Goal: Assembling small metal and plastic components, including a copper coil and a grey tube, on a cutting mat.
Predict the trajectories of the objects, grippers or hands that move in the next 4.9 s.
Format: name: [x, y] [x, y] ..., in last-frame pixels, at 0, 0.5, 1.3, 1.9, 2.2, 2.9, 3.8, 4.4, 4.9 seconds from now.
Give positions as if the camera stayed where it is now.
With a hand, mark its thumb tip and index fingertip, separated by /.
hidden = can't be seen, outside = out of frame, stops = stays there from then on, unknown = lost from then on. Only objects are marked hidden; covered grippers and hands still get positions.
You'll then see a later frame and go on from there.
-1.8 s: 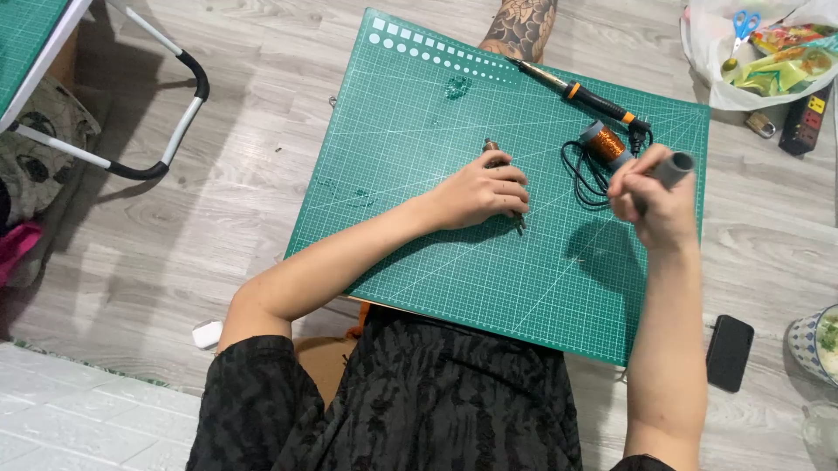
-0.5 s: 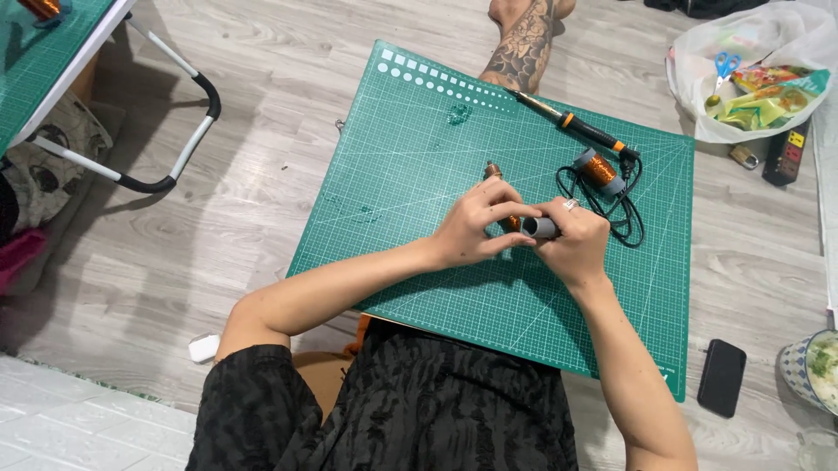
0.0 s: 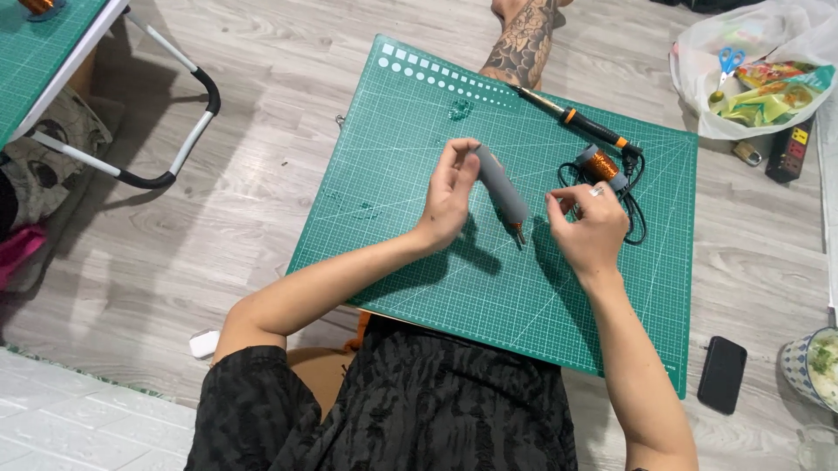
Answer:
left hand: [471, 159]/[486, 149] [517, 201]/[521, 171] [520, 216]/[522, 183] [521, 214]/[518, 202] [513, 195]/[511, 189] [508, 207]/[512, 198] [508, 200]/[515, 199] [510, 214]/[513, 211] [511, 221]/[512, 212]
right hand: [556, 197]/[553, 197] [549, 193]/[545, 189] [537, 201]/[535, 202] [524, 209]/[526, 207] [526, 208]/[525, 207] [530, 209]/[526, 207] [527, 210]/[522, 209] [523, 224]/[513, 218] [526, 228]/[517, 227]

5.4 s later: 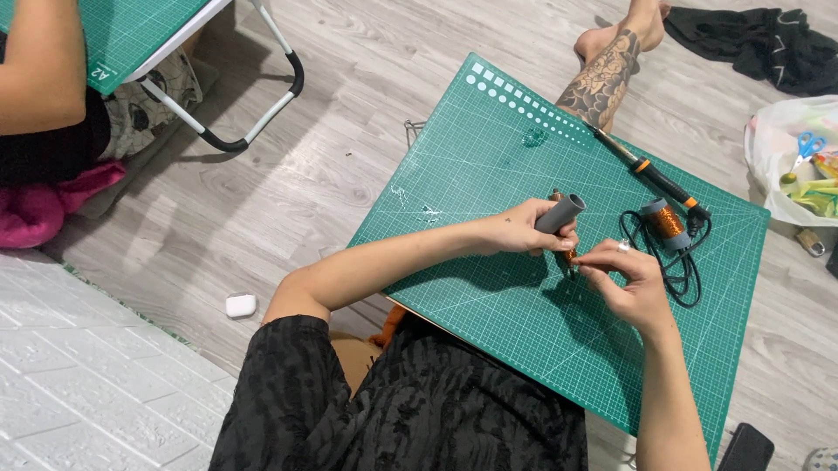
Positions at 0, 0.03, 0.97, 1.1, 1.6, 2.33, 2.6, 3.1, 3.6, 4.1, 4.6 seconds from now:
grey plastic tube: [558, 215] [558, 215] [558, 203] [571, 210] [581, 218] [580, 227] [583, 247] [565, 268] [567, 257] [568, 232] [565, 216]
left hand: [572, 246]/[564, 239] [572, 247]/[564, 239] [560, 213]/[562, 191] [567, 221]/[580, 195] [583, 226]/[597, 208] [584, 230]/[595, 217] [586, 254]/[599, 240] [571, 280]/[583, 259] [565, 263]/[573, 246] [579, 238]/[579, 230] [578, 227]/[581, 207]
right hand: [581, 266]/[577, 262] [581, 266]/[577, 262] [593, 248]/[589, 243] [600, 243]/[597, 237] [596, 243]/[601, 242] [583, 248]/[603, 261] [572, 254]/[612, 207] [576, 266]/[582, 258] [579, 253]/[578, 251] [582, 249]/[578, 239] [597, 248]/[578, 231]

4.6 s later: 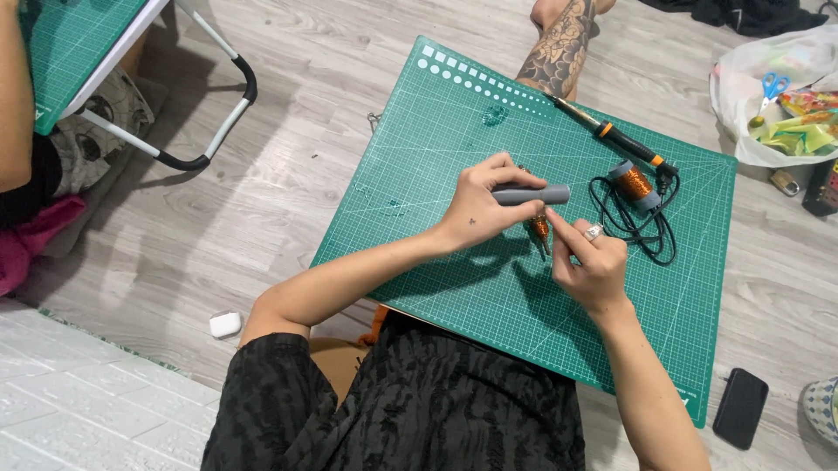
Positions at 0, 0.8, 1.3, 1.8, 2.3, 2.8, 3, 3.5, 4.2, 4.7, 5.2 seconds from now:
grey plastic tube: [529, 196] [536, 203] [541, 241] [535, 248] [531, 207] [535, 196] [538, 206] [531, 247] [522, 257] [523, 197] [541, 229]
metal shaft with copper coil: [534, 215] [534, 215] [534, 215] [534, 215] [534, 215] [534, 215] [534, 215] [524, 217] [510, 235] [501, 246] [515, 245]
left hand: [543, 206]/[544, 185] [544, 207]/[546, 186] [543, 255]/[552, 235] [536, 265]/[552, 230] [539, 212]/[544, 203] [548, 207]/[548, 180] [546, 211]/[549, 194] [531, 256]/[543, 227] [520, 266]/[524, 255] [529, 198]/[532, 189] [542, 237]/[548, 217]
right hand: [565, 224]/[543, 210] [566, 230]/[542, 237] [566, 236]/[544, 226] [564, 222]/[556, 229] [550, 222]/[540, 217] [550, 226]/[540, 216] [554, 219]/[542, 219] [546, 234]/[549, 232] [534, 244]/[551, 248] [547, 229]/[542, 219] [546, 230]/[547, 229]

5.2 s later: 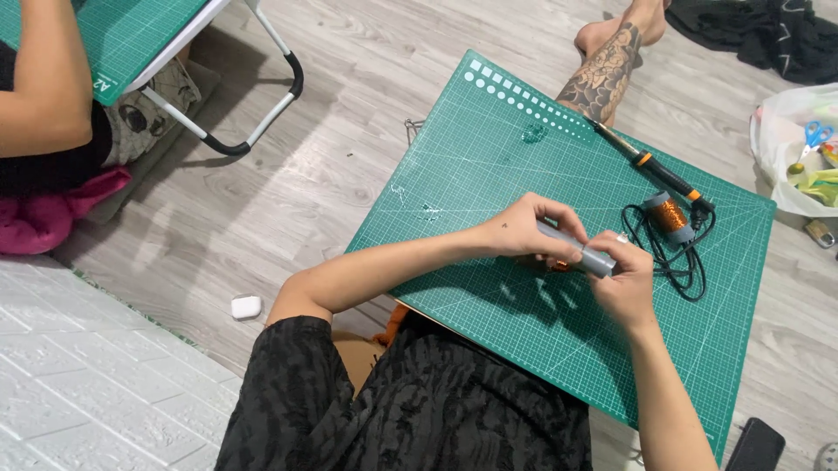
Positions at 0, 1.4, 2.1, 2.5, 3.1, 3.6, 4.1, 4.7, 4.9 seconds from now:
grey plastic tube: [575, 250] [566, 218] [577, 247] [557, 263] [563, 226] [565, 215] [565, 262] [565, 226] [569, 228]
metal shaft with copper coil: [550, 262] [536, 283] [587, 313] [605, 326] [604, 328] [604, 319] [614, 299] [627, 274] [628, 273]
left hand: [575, 257]/[583, 238] [576, 222]/[582, 204] [574, 249]/[577, 235] [556, 268]/[565, 248] [571, 231]/[573, 223] [575, 222]/[577, 202] [561, 273]/[575, 246] [573, 233]/[580, 226] [577, 237]/[584, 221]

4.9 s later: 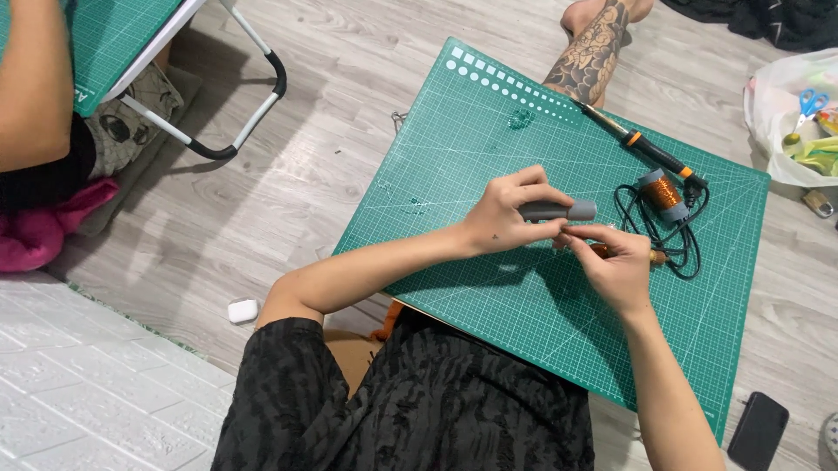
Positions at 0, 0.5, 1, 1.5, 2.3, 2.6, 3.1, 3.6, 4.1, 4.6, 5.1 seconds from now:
grey plastic tube: [555, 211] [561, 242] [546, 237] [549, 211] [555, 234] [547, 247] [549, 229] [543, 221] [549, 195] [559, 236] [547, 217]
left hand: [564, 219]/[570, 203] [560, 252]/[567, 236] [548, 243]/[549, 234] [555, 216]/[566, 202] [559, 245]/[565, 225] [547, 258]/[553, 243] [544, 230]/[550, 224] [551, 223]/[554, 221] [551, 197]/[560, 192] [559, 250]/[575, 222] [553, 227]/[556, 211]

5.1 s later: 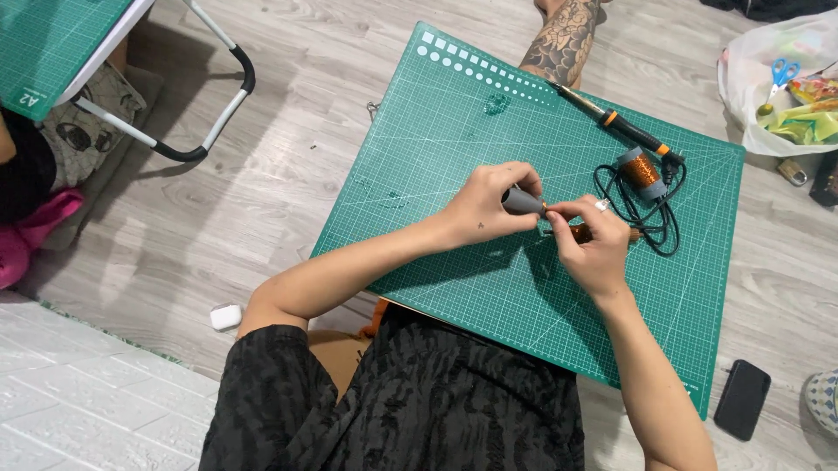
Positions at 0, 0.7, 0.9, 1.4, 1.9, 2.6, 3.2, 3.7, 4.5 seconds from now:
grey plastic tube: [526, 203] [531, 193] [533, 196] [542, 211] [527, 204] [530, 190] [538, 191] [531, 227] [539, 197]
left hand: [533, 213]/[536, 196] [541, 208]/[547, 181] [540, 214]/[549, 187] [543, 225]/[550, 184] [539, 207]/[535, 170] [546, 201]/[530, 185] [543, 194]/[527, 182] [537, 239]/[539, 220] [541, 202]/[552, 188]

